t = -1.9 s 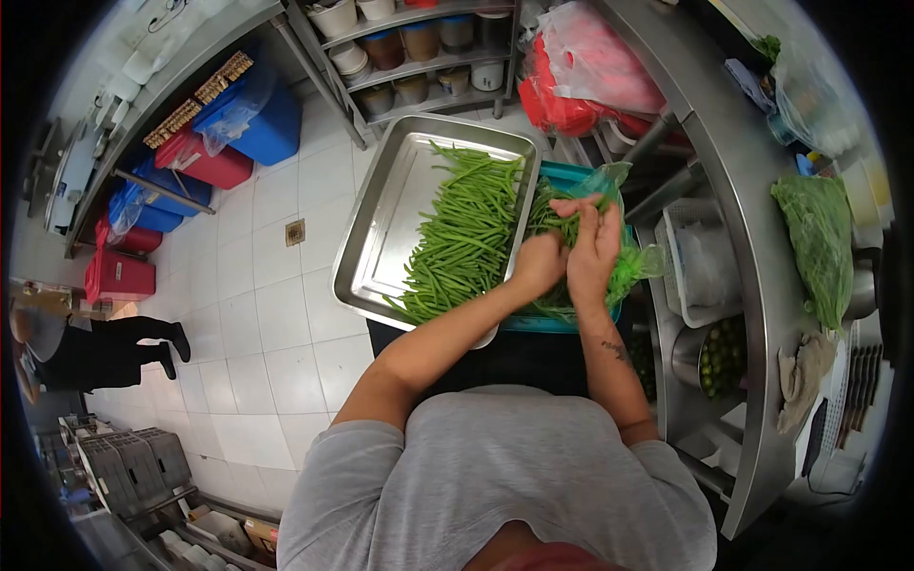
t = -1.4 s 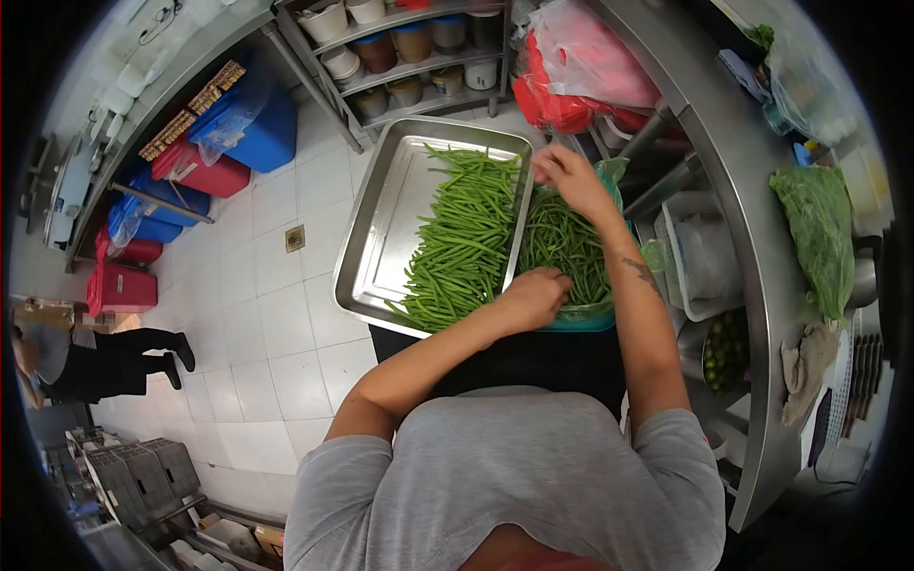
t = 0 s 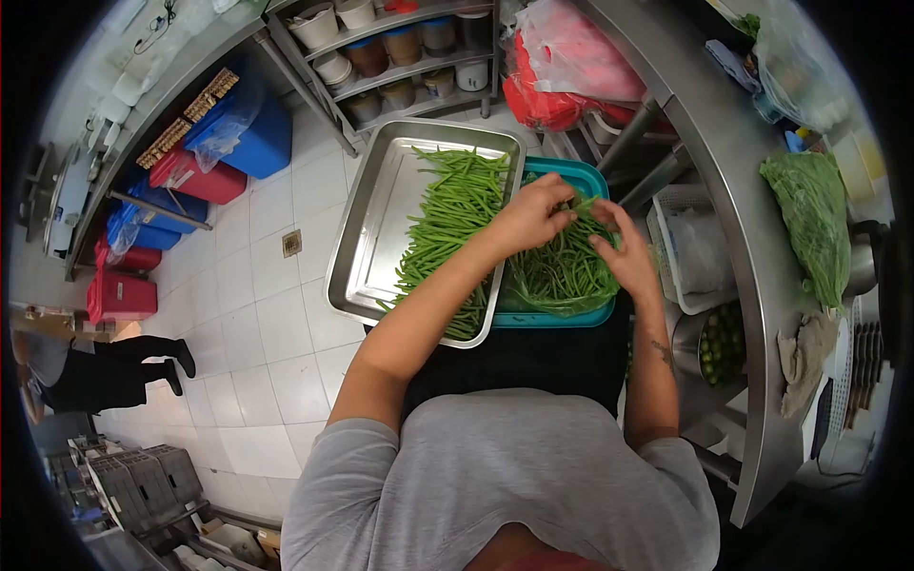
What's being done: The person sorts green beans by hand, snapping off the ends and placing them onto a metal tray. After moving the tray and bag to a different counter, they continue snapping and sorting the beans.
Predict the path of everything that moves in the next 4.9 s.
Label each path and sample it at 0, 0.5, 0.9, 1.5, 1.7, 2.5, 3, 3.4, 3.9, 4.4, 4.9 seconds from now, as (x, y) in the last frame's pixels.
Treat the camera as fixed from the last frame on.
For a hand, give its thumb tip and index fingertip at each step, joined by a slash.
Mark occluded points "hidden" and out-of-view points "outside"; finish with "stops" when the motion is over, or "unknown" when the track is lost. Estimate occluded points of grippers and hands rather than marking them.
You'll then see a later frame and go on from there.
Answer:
bunch of green beans: (583, 218) (555, 218) (550, 212) (541, 219) (576, 216) (565, 215) (570, 222) (572, 211) (577, 208) (581, 213) (573, 218)
left hand: (571, 219)/(571, 205) (556, 202)/(554, 190) (524, 195)/(533, 176) (522, 175)/(519, 172) (540, 195)/(537, 194) (543, 193)/(537, 193) (554, 216)/(547, 231) (566, 244)/(563, 248) (549, 244)/(537, 241) (558, 213)/(570, 199) (563, 220)/(564, 215)
right hand: (592, 238)/(596, 208) (541, 231)/(535, 221) (544, 225)/(539, 226) (543, 232)/(553, 229) (570, 225)/(565, 224) (561, 224)/(564, 211) (563, 219)/(552, 211) (576, 193)/(565, 183) (569, 210)/(554, 195) (578, 237)/(560, 210) (564, 245)/(558, 234)

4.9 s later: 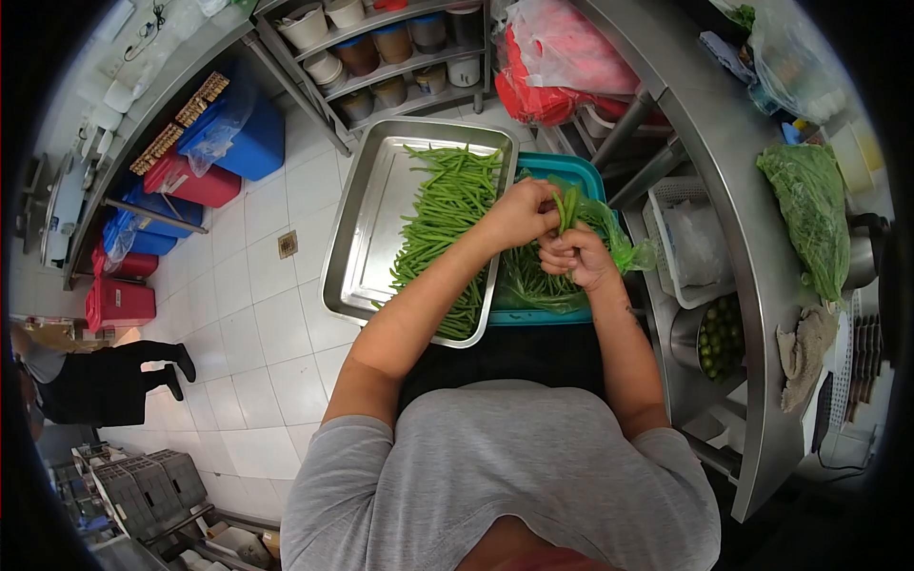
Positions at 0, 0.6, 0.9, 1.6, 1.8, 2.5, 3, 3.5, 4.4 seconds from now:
bunch of green beans: (567, 214) (576, 209) (589, 205) (584, 212) (594, 207) (582, 215) (589, 216) (589, 218) (592, 204)
left hand: (557, 216)/(558, 211) (538, 203)/(533, 195) (546, 236)/(538, 237) (530, 204)/(533, 217) (542, 213)/(544, 223) (535, 208)/(536, 218) (524, 207)/(526, 214) (524, 229)/(525, 235) (536, 211)/(531, 211)
right hand: (558, 243)/(552, 231) (564, 210)/(555, 217) (584, 189)/(575, 188) (583, 192)/(567, 195) (596, 186)/(582, 187) (579, 191)/(566, 194) (587, 191)/(574, 201) (584, 193)/(574, 192) (593, 181)/(586, 179)

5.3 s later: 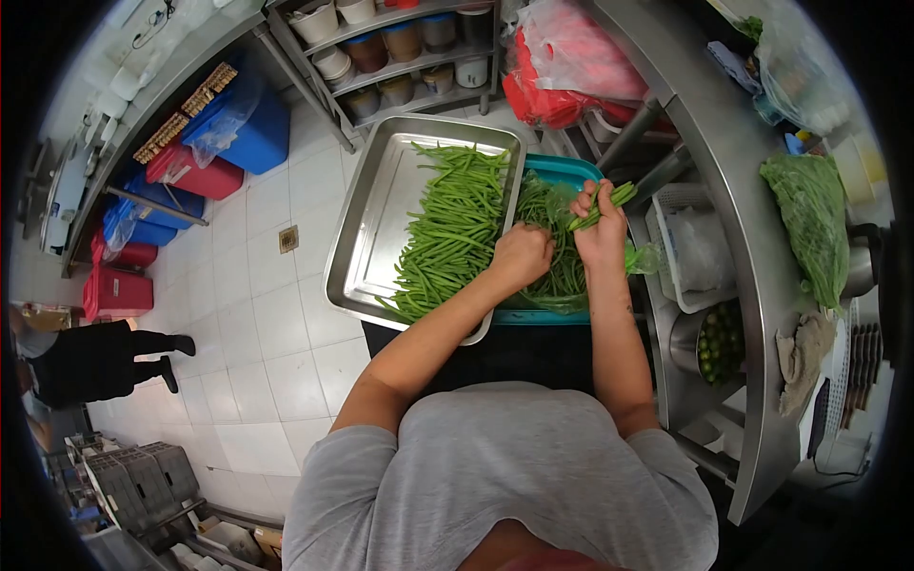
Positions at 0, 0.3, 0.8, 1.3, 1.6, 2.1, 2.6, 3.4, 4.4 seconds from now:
bunch of green beans: (603, 207) (587, 193) (455, 161) hidden hidden hidden hidden hidden hidden
bunch of green beans: hidden hidden hidden hidden hidden hidden hidden (533, 204) (567, 224)
left hand: (548, 245)/(541, 243) (550, 246)/(544, 235) outside outside (505, 428)/(516, 422) (589, 259)/(603, 249) (592, 265)/(598, 258) (537, 201)/(534, 185) (544, 227)/(542, 213)
right hand: (610, 183)/(602, 181) (581, 171)/(575, 167) (458, 174)/(462, 147) (746, 121)/(716, 104) unknown

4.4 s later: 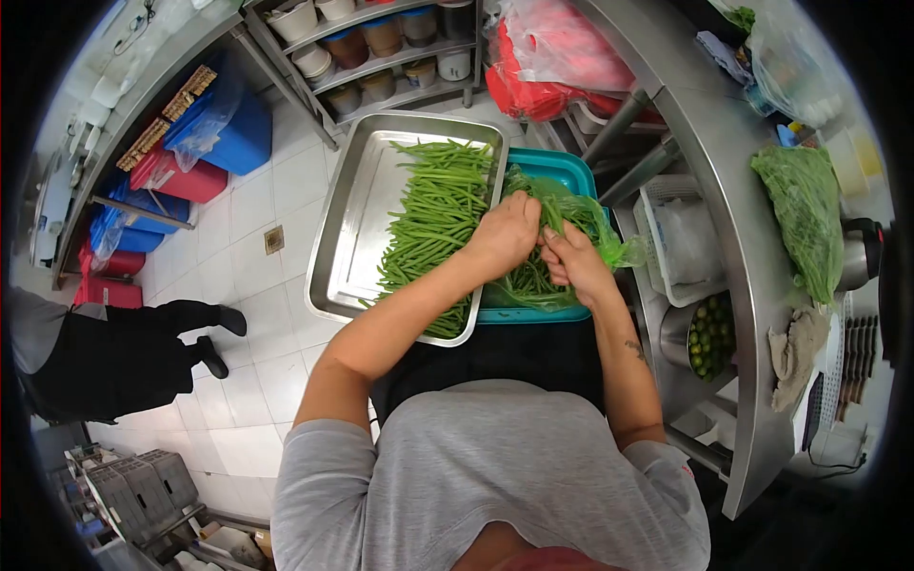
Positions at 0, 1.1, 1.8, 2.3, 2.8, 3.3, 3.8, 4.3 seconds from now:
bunch of green beans: (551, 221) (559, 228) (560, 229) (574, 215) (575, 202) (577, 209) stops
left hand: (527, 225)/(526, 210) (549, 216)/(546, 214) (544, 215)/(544, 208) (525, 207)/(527, 215) (549, 243)/(536, 246) (528, 236)/(526, 234) (549, 240)/(541, 230) (556, 285)/(553, 279)
right hand: (546, 229)/(538, 240) (554, 235)/(546, 235) (555, 233)/(556, 232) (578, 199)/(565, 194) (580, 185)/(570, 184) (590, 195)/(584, 189) (595, 192)/(591, 187) (589, 189)/(580, 190)

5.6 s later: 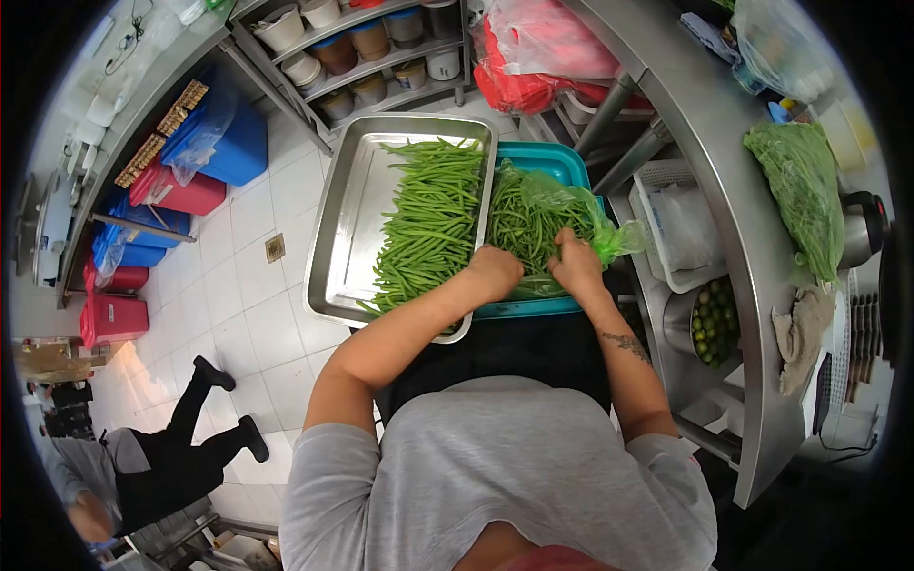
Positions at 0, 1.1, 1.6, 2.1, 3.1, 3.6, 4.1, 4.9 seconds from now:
metal tray: (403, 224) (418, 198) (419, 192) (419, 192) (409, 195) (404, 213) stops
left hand: (505, 280)/(505, 281) (467, 262)/(480, 239) (505, 300)/(522, 286) (502, 280)/(486, 244) (310, 211)/(305, 193) (319, 260)/(308, 246) (511, 235)/(509, 222) (522, 240)/(511, 226)
right hand: (554, 261)/(562, 241) (564, 198)/(570, 191) (553, 242)/(545, 234) (543, 301)/(550, 289) (528, 298)/(521, 291) (507, 240)/(507, 228) (541, 251)/(548, 249) (559, 206)/(556, 199)

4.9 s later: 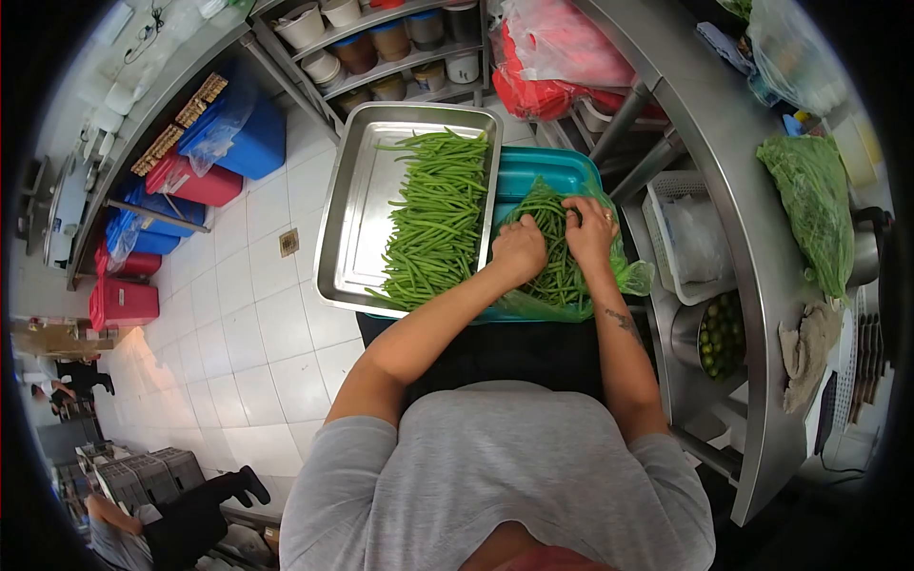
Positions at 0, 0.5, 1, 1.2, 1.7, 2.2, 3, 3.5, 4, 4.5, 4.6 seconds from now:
bunch of green beans: hidden (542, 217) (559, 202) (552, 204) (538, 211) (546, 209) (549, 211) (545, 217) stops
left hand: (533, 245)/(522, 230) (529, 239)/(524, 225) (548, 224)/(551, 202) (546, 218)/(549, 199) (544, 230)/(540, 199) (540, 235)/(535, 223) (536, 161)/(532, 137) (544, 205)/(544, 197) (517, 210)/(523, 204) (522, 217)/(530, 204) (519, 222)/(526, 212)
right hand: (571, 212)/(569, 206) (549, 229)/(541, 223) (561, 208)/(550, 199) (558, 204)/(548, 195) (544, 199)/(531, 197) (551, 191)/(535, 191) (541, 211)/(531, 206) (530, 218)/(523, 181) (534, 232)/(525, 229) (536, 232)/(532, 235) (538, 229)/(535, 236)

